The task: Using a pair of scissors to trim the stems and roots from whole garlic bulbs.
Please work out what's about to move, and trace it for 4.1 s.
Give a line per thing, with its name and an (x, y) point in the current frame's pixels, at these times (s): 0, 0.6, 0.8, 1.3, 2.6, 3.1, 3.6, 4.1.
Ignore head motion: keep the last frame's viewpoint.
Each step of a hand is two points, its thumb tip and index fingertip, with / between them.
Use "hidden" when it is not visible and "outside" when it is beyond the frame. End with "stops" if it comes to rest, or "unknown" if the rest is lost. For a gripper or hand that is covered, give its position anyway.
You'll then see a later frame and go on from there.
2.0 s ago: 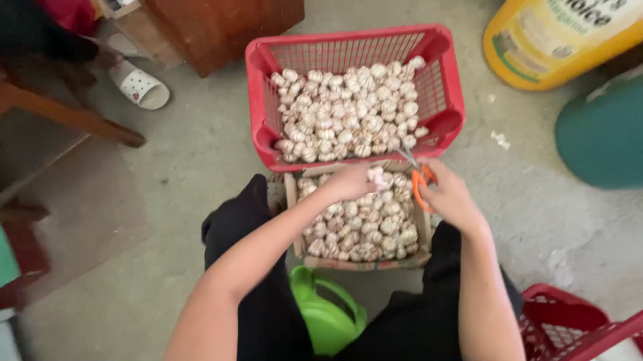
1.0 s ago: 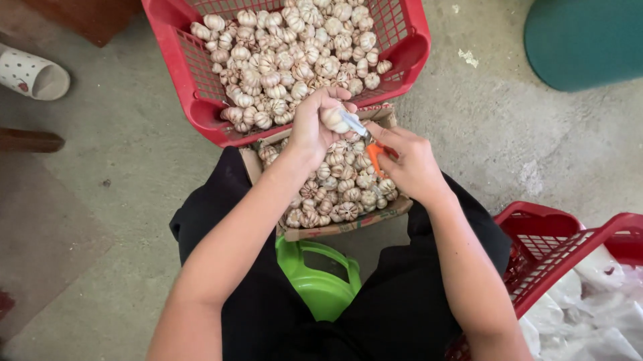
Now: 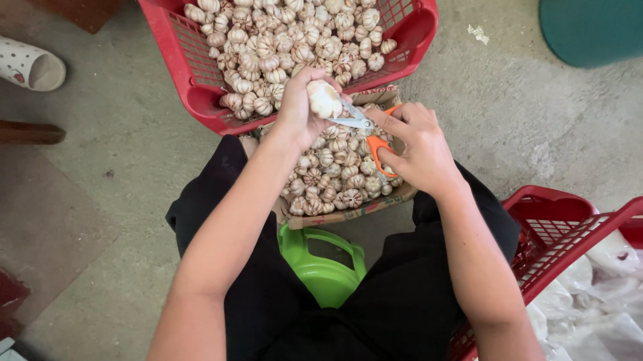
orange-handled scissors: (371, 129) (375, 136) (376, 134) (383, 141) (366, 116) (369, 117) (367, 125) (357, 120)
white garlic bulb: (323, 99) (329, 108) (328, 108) (333, 123) (322, 77) (320, 79) stops
left hand: (318, 69)/(332, 83) (331, 78)/(345, 97) (330, 77)/(351, 94) (344, 91)/(351, 114) (307, 56)/(324, 56) (310, 58)/(316, 58) (307, 59)/(315, 64) (305, 60)/(320, 61)
right hand: (383, 152)/(368, 113) (384, 151)/(369, 123) (388, 150)/(369, 118) (390, 150)/(376, 132) (375, 143)/(366, 98) (377, 138)/(366, 97) (379, 139)/(363, 107) (361, 150)/(360, 101)

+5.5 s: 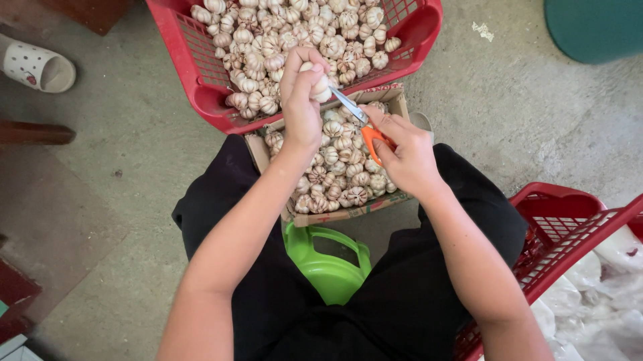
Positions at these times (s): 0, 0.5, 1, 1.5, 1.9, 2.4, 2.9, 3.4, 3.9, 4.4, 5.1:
orange-handled scissors: (366, 123) (362, 128) (367, 125) (371, 125) (361, 128) (361, 125) (366, 125) (367, 128) (365, 127) (368, 134) (371, 167)
white garlic bulb: (318, 84) (320, 81) (319, 85) (316, 88) (320, 87) (321, 88) (323, 90) (324, 92) (322, 92) (324, 99) (299, 90)
left hand: (316, 70)/(320, 67) (321, 66)/(322, 66) (318, 65)/(323, 67) (309, 66)/(318, 67) (312, 64)/(321, 66) (311, 63)/(319, 69) (314, 66)/(322, 71) (321, 66)/(329, 71) (319, 68)/(325, 69) (324, 73)/(331, 76) (296, 65)/(307, 68)
right hand: (378, 144)/(365, 106) (368, 152)/(361, 112) (376, 147)/(364, 111) (369, 142)/(369, 111) (368, 150)/(360, 110) (369, 149)/(360, 110) (373, 140)/(365, 108) (369, 143)/(364, 117) (372, 150)/(364, 112) (376, 152)/(365, 124) (381, 175)/(370, 156)

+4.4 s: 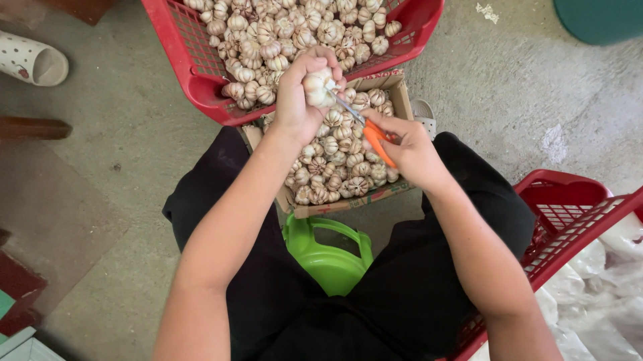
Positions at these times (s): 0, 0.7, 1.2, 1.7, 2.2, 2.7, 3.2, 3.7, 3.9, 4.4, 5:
orange-handled scissors: (366, 123) (370, 157) (378, 138) (367, 118) (368, 118) (366, 122) (369, 122) (366, 123) (366, 126) (365, 119) (366, 125)
white garlic bulb: (320, 87) (294, 78) (300, 80) (310, 81) (314, 79) (316, 80) stops
left hand: (318, 59)/(325, 62) (290, 52)/(302, 55) (295, 53)/(306, 58) (305, 52)/(314, 57) (307, 50)/(317, 54) (313, 50)/(322, 54) (315, 49)/(326, 53) (320, 53)/(329, 59) (320, 52)/(329, 60) (316, 55)/(323, 63) (315, 53)/(325, 61)
right hand: (374, 141)/(362, 112) (381, 165)/(369, 146) (383, 163)/(380, 140) (375, 140)/(367, 105) (377, 136)/(369, 103) (376, 141)/(369, 106) (377, 138)/(368, 105) (376, 142)/(366, 117) (365, 145)/(360, 117) (375, 139)/(365, 108) (366, 147)/(360, 115)

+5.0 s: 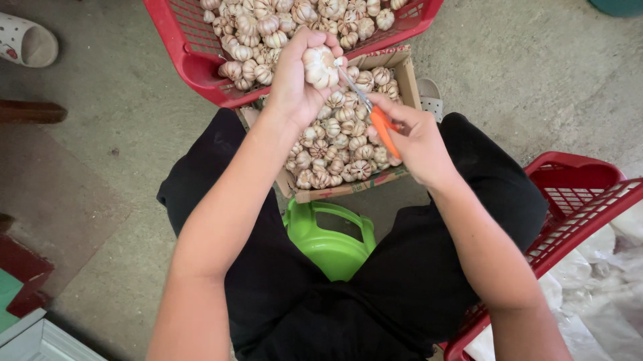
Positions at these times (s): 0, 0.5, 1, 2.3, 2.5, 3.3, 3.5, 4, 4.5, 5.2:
orange-handled scissors: (373, 110) (377, 133) (392, 118) (387, 109) (386, 116) (377, 117) (376, 118) (384, 117) (370, 116) (377, 122)
white garlic bulb: (320, 67) (314, 70) (327, 74) (335, 70) (331, 69) (331, 72) (331, 73) (327, 68) (328, 79) (329, 83)
left hand: (320, 34)/(330, 42) (314, 35)/(322, 42) (335, 46)/(340, 49) (338, 39)/(345, 42) (332, 39)/(342, 42) (329, 45)/(333, 46) (330, 48)/(331, 49) (322, 37)/(330, 39) (326, 49)/(332, 52) (334, 54)/(343, 60)
right hand: (372, 134)/(366, 101) (387, 151)/(375, 123) (400, 139)/(391, 102) (387, 126)/(382, 94) (395, 142)/(384, 101) (386, 140)/(380, 100) (387, 139)/(379, 100) (394, 138)/(385, 100) (380, 136)/(370, 99) (389, 146)/(376, 106)

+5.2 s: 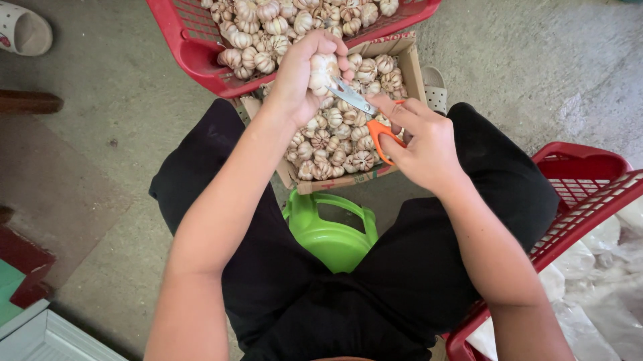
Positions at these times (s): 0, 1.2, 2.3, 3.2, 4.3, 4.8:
orange-handled scissors: (373, 113) (368, 113) (370, 114) (363, 116) stops
left hand: (328, 42)/(338, 48) (326, 36)/(336, 43) (326, 33)/(335, 40) (326, 37)/(334, 41) (322, 42)/(330, 40) (315, 42)/(324, 37)
right hand: (385, 138)/(372, 96) (376, 132)/(368, 98) (371, 133)/(362, 103) (374, 140)/(372, 121) (367, 145)/(359, 123) (368, 139)/(362, 98)

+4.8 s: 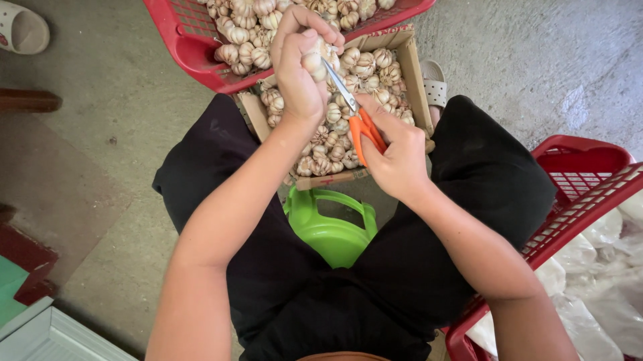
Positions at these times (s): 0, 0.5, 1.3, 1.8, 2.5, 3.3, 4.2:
orange-handled scissors: (356, 112) (356, 116) (362, 110) (369, 100) (421, 83) (466, 59) (461, 84)
white garlic bulb: (318, 59) (325, 64) (334, 59) (337, 53) outside hidden hidden
left hand: (311, 37)/(319, 32) (317, 40)/(330, 38) (328, 37)/(340, 39) (333, 25)/(339, 28) outside (403, 146)/(406, 130) (323, 135)/(323, 132)
right hand: (366, 135)/(359, 93) (364, 142)/(359, 98) (372, 138)/(365, 97) (378, 120)/(372, 88) (411, 99)/(412, 74) (459, 59)/(470, 57) (471, 74)/(471, 85)

